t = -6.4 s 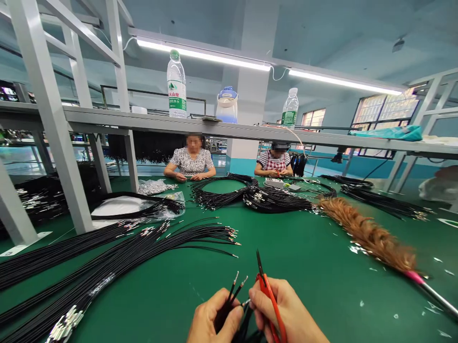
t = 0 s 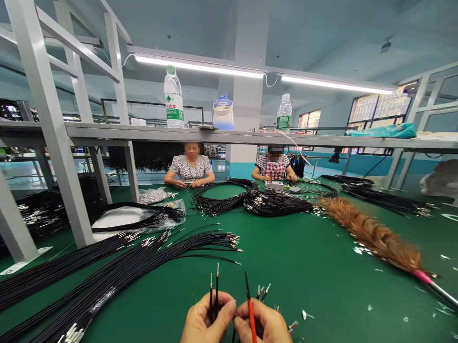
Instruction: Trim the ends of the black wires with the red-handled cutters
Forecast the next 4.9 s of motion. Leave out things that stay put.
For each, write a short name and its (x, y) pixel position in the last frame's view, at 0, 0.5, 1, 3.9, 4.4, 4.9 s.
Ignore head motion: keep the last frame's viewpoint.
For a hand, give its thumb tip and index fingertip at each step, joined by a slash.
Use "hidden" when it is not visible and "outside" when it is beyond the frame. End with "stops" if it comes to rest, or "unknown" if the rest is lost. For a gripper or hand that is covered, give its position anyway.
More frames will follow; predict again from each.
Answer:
red-handled cutters: hidden (257, 302) (259, 310) hidden hidden outside
bundle of black wires: (228, 317) (235, 321) (229, 319) (240, 329) (249, 334) (259, 339)

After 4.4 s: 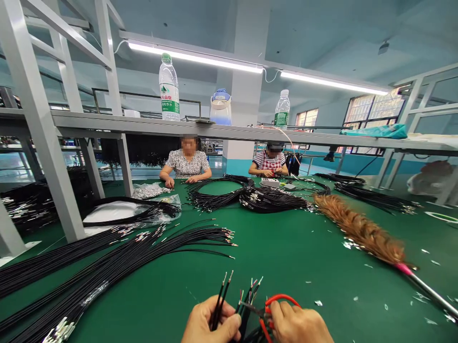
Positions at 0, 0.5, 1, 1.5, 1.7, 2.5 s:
red-handled cutters: hidden (282, 332) (279, 342) stops
bundle of black wires: (242, 324) (251, 328) (251, 332) stops

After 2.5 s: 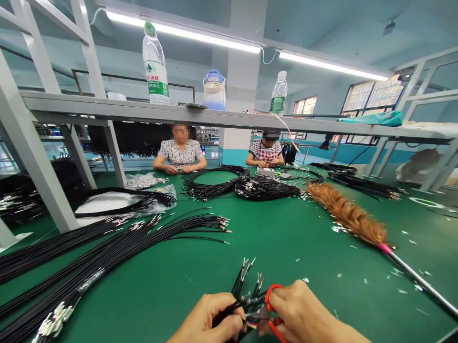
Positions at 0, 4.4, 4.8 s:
red-handled cutters: (267, 312) (252, 282) (252, 271)
bundle of black wires: (240, 308) (228, 302) (228, 301)
left hand: (249, 318)/(245, 336) (226, 279)/(224, 305) (228, 279)/(227, 297)
right hand: (269, 325)/(276, 316) (235, 277)/(240, 297) (232, 270)/(235, 288)

